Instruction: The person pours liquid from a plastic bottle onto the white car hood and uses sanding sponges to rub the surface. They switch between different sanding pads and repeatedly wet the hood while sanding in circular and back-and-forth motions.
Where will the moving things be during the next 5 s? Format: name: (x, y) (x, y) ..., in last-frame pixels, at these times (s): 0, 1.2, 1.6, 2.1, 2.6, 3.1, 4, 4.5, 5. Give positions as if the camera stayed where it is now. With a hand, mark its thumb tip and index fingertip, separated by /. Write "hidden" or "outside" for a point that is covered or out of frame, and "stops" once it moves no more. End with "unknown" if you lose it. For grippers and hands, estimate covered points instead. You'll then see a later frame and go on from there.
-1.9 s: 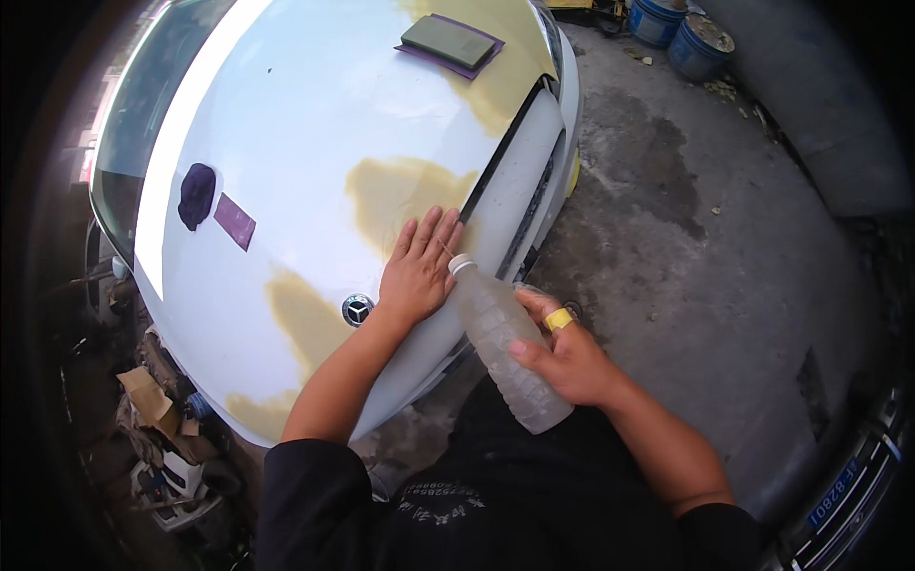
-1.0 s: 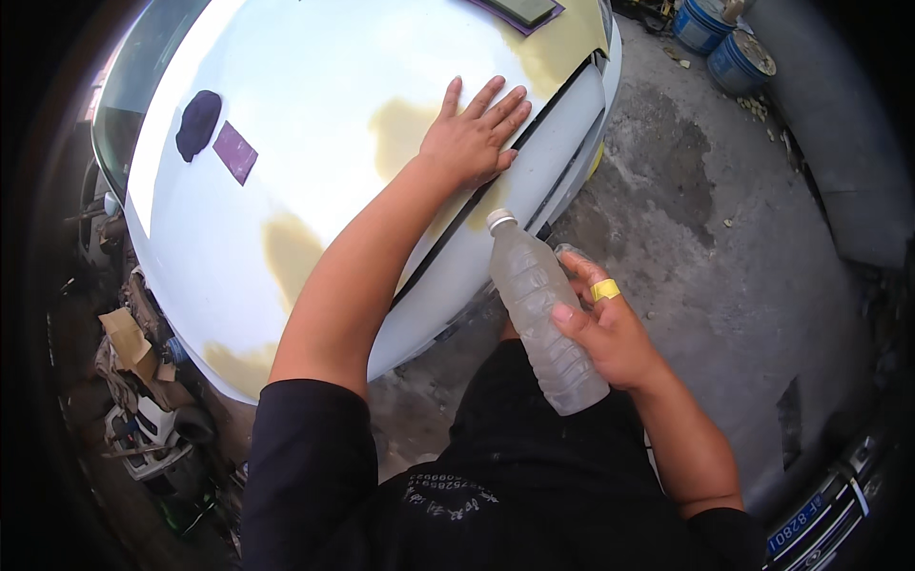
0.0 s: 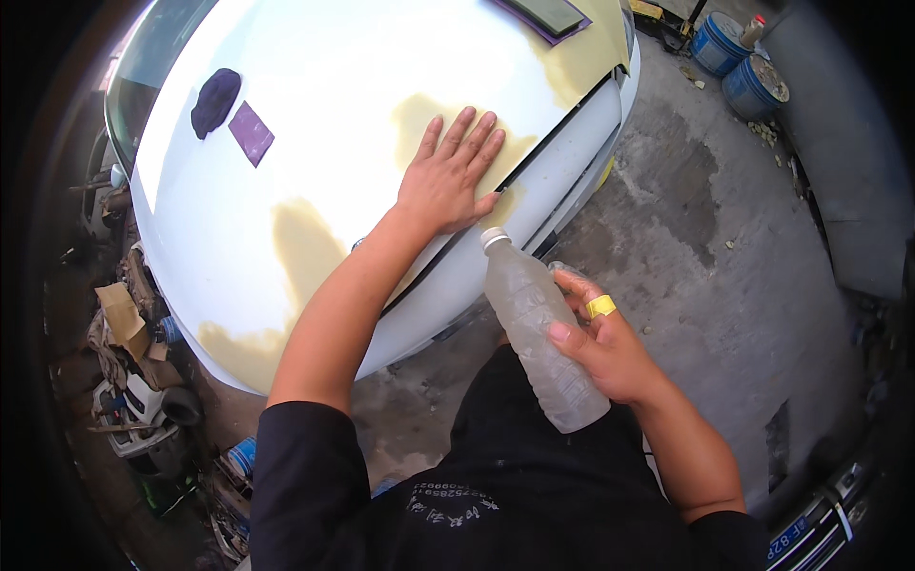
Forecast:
clear plastic water bottle: (543, 331) (529, 312) (519, 315) (551, 304) (553, 309) (521, 249) (278, 165) (284, 160) (274, 118)
gray-green sanding block with purple sandpaper: (548, 14) (548, 14) (548, 14) (548, 14) (548, 14) (548, 14) (530, 7) (574, 21) (462, 134)
left hand: (494, 186)/(497, 126) (489, 121)/(434, 73) (447, 120)/(386, 83) (521, 209)/(534, 152) (567, 156)/(543, 95) (472, 227)/(477, 167) (281, 167)/(282, 150) (284, 163)/(290, 145) (287, 122)/(289, 100)
right hand: (551, 328)/(555, 275) (537, 313)/(561, 253) (527, 320)/(551, 256) (562, 308)/(585, 251) (563, 312)/(585, 258) (521, 250)/(565, 191) (518, 31)/outside outside (450, 161)/(462, 91)

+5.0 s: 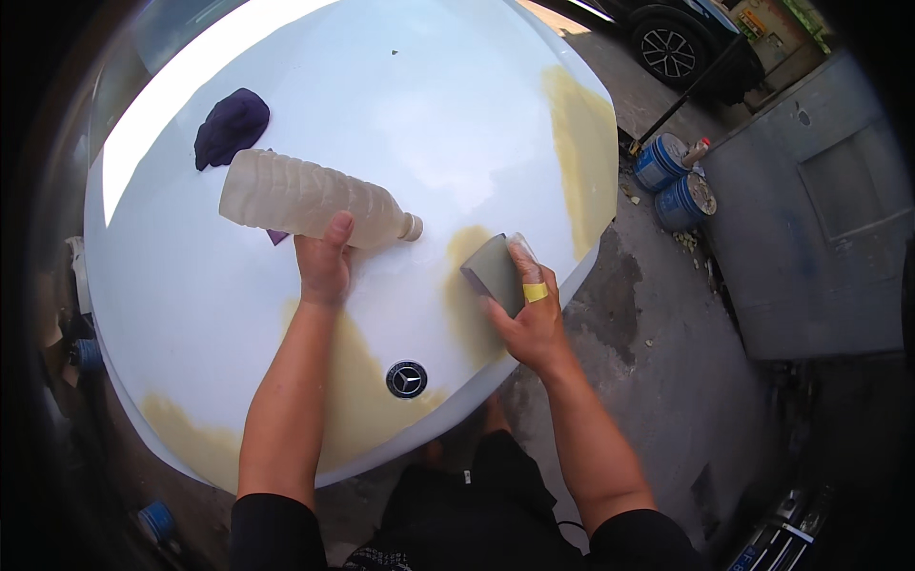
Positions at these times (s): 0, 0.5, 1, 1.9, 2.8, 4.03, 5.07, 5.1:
gray-green sanding block with purple sandpaper: (499, 277) (499, 228) (500, 222) (451, 283) (472, 247) (489, 206) (456, 275) (459, 245)
right hand: (488, 302)/(515, 240) (480, 250)/(520, 204) (482, 242)/(525, 192) (428, 306)/(453, 249) (455, 265)/(483, 213) (467, 235)/(489, 184) (438, 295)/(452, 242) (442, 267)/(459, 214)

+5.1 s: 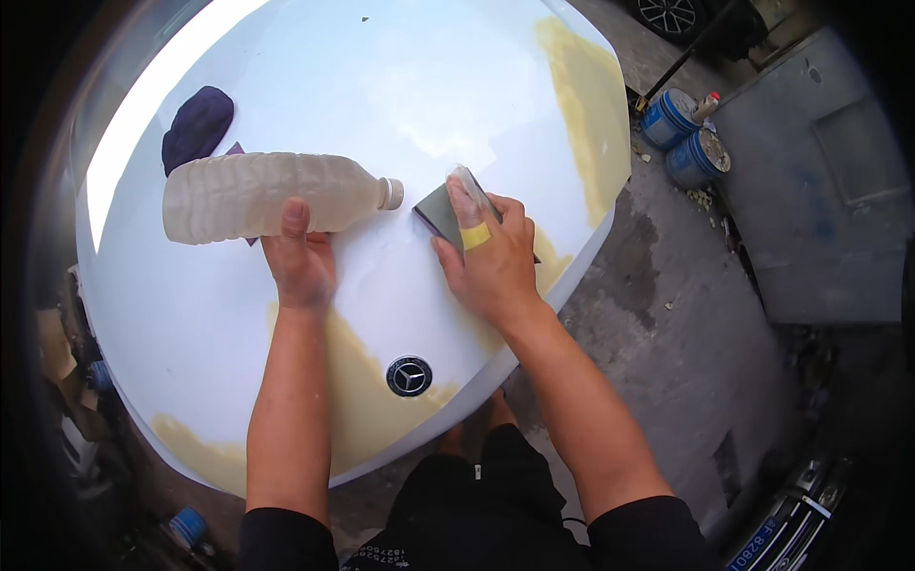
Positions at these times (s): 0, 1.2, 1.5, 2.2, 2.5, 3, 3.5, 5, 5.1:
clear plastic water bottle: (277, 197) (274, 204) (272, 207) (278, 200) (272, 205) (277, 202) (271, 208) stops
gray-green sanding block with purple sandpaper: (459, 217) (473, 251) (478, 263) (468, 167) (481, 189) (532, 164) (527, 209) (576, 284) (564, 241)
left hand: (288, 202)/(288, 164) (281, 208)/(282, 170) (281, 209)/(280, 174) (278, 206)/(287, 170) (273, 210)/(283, 173) (274, 210)/(285, 173) (263, 214)/(280, 178) (254, 217)/(262, 176) (257, 214)/(266, 174)
right hand: (441, 243)/(454, 181) (461, 285)/(454, 234) (465, 289)/(466, 235) (445, 208)/(452, 153) (463, 211)/(468, 157) (514, 180)/(540, 138) (508, 234)/(521, 185) (554, 299)/(566, 254) (550, 269)/(561, 223)

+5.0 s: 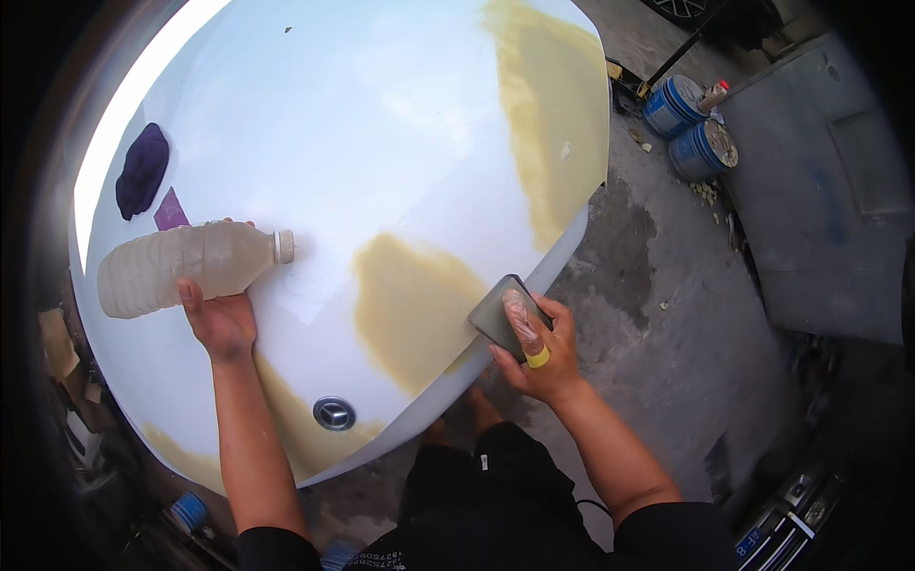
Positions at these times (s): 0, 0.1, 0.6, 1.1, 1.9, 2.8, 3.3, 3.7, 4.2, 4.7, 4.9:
clear plastic water bottle: (192, 267) (191, 266) (194, 257) (199, 253) (199, 254) (199, 254) (204, 248) (202, 249) (207, 248) (206, 248) (194, 256)
gray-green sanding block with purple sandpaper: (512, 320) (499, 271) (529, 246) (514, 267) (438, 230) (404, 191) (425, 183) (476, 203) (516, 239) (585, 234) (582, 236)
left hand: (176, 281)/(190, 226) (178, 277)/(193, 223) (180, 268)/(203, 216) (190, 262)/(192, 209) (196, 264)/(201, 211) (199, 266)/(204, 212) (206, 262)/(214, 211) (205, 264)/(210, 214) (210, 260)/(214, 209) (207, 260)/(214, 209) (199, 263)/(198, 217)
right hand: (491, 332)/(496, 289) (486, 300)/(490, 254) (508, 260)/(545, 221) (490, 279)/(529, 242) (415, 250)/(443, 197) (385, 216)/(407, 152) (407, 212)/(431, 151) (453, 221)/(488, 166) (488, 251)/(531, 209) (573, 219)/(619, 200) (566, 224)/(612, 190)

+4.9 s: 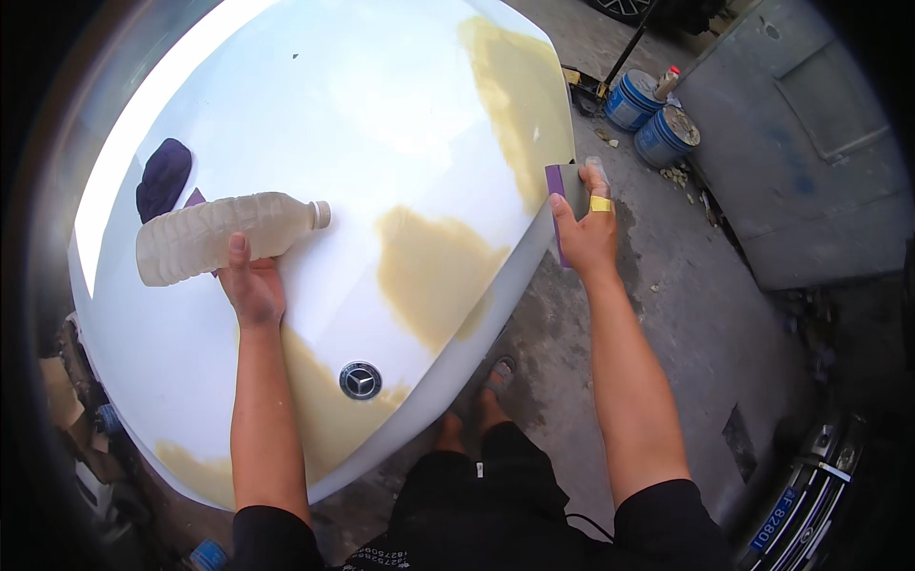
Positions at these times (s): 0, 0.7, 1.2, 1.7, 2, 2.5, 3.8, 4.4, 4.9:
clear plastic water bottle: (229, 236) (466, 367) (480, 374) (514, 407) (525, 413) (525, 429) (514, 433) (508, 436) (493, 459)
gray-green sanding block with purple sandpaper: (569, 207) (531, 122) stops
left hand: (236, 237)/(231, 205) (420, 350)/(453, 316) (416, 254)/(372, 197) (457, 302)/(451, 245) (472, 292)/(468, 234) (466, 291)/(474, 246) (427, 336)/(449, 289) (494, 234)/(533, 211) (424, 340)/(457, 294)
right hand: (554, 196)/(588, 165) (484, 371)/(479, 300) (494, 390)/(499, 323) (530, 419)/(537, 362) (541, 423)/(544, 369) (538, 435)/(533, 383) (528, 433)/(516, 382) (521, 435)/(507, 391) (507, 458)/(500, 397)

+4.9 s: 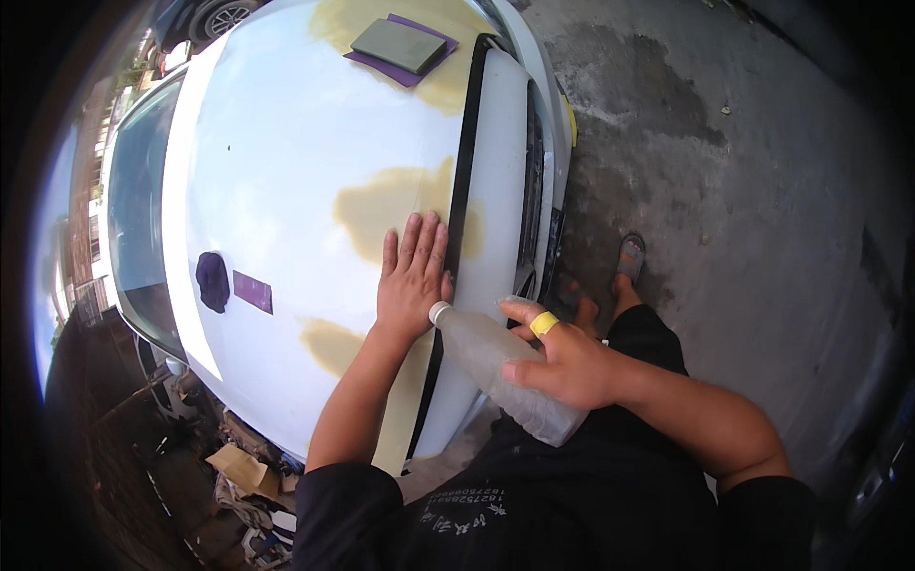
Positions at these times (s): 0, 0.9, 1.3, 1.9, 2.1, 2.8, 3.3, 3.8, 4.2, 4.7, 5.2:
clear plastic water bottle: (508, 374) (546, 343) (536, 332) (589, 283) (567, 315) (524, 378) (480, 431) (476, 433) (471, 435) (445, 444) (432, 444)
left hand: (439, 277)/(440, 225) (429, 221)/(366, 210) (411, 216)/(343, 222) (507, 203)/(458, 170) (498, 288)/(449, 265) (470, 366)/(412, 356) (348, 290)/(305, 276) (348, 311)/(307, 317) (300, 328)/(276, 342) (343, 345)/(307, 347) (299, 411)/(297, 426)
right hand: (510, 371)/(511, 304) (558, 344)/(550, 273) (549, 339)/(535, 263) (612, 288)/(590, 212) (582, 318)/(549, 243) (533, 389)/(512, 315) (482, 451)/(478, 376) (482, 456)/(477, 382) (474, 456)/(467, 386) (446, 464)/(437, 400) (436, 463)/(423, 403)

